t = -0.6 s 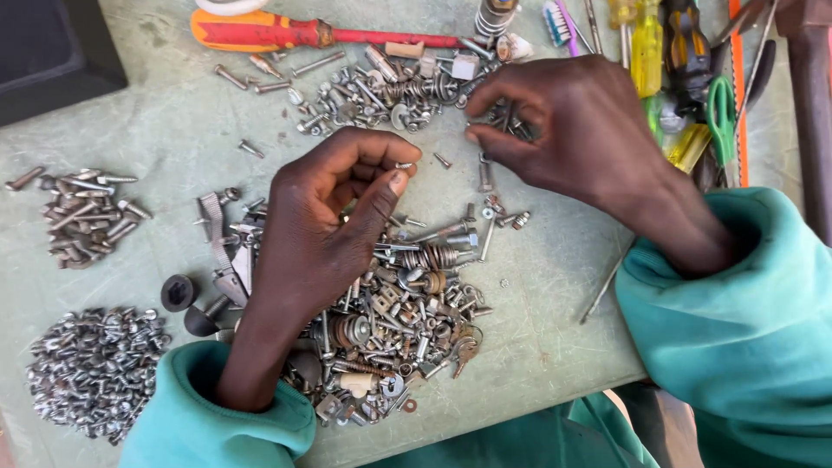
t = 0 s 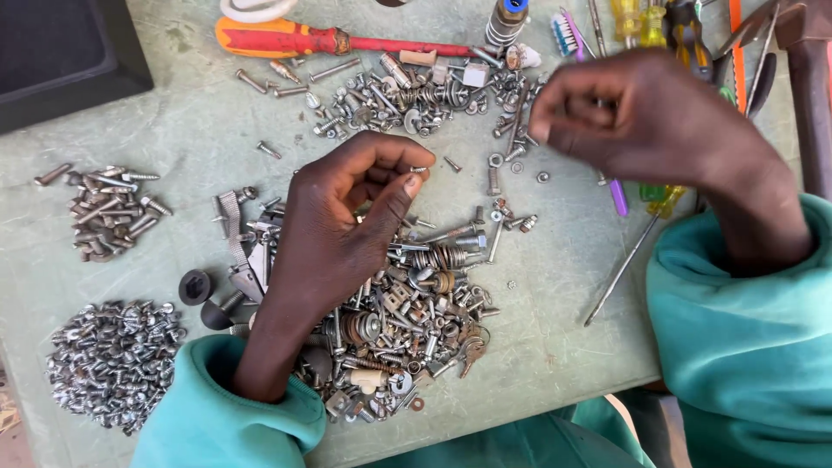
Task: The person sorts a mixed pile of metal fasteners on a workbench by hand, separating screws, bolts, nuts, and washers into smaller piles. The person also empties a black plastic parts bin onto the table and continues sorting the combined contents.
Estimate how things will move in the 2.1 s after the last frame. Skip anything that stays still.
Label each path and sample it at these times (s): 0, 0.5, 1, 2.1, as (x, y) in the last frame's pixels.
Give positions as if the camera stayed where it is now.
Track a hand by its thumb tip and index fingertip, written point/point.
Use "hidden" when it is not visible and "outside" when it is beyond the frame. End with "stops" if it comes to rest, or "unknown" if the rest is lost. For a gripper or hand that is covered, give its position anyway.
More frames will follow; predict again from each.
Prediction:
small silver screw: (419, 169) (421, 170) (428, 184) hidden
bunch of short silver screws: hidden (511, 138) (564, 134) (333, 199)
left hand: (418, 182)/(430, 167) (421, 183)/(432, 167) (431, 198)/(439, 173) (248, 136)/(368, 129)
right hand: (543, 131)/(542, 134) (525, 150)/(517, 127) (558, 119)/(543, 143) (512, 98)/(451, 93)

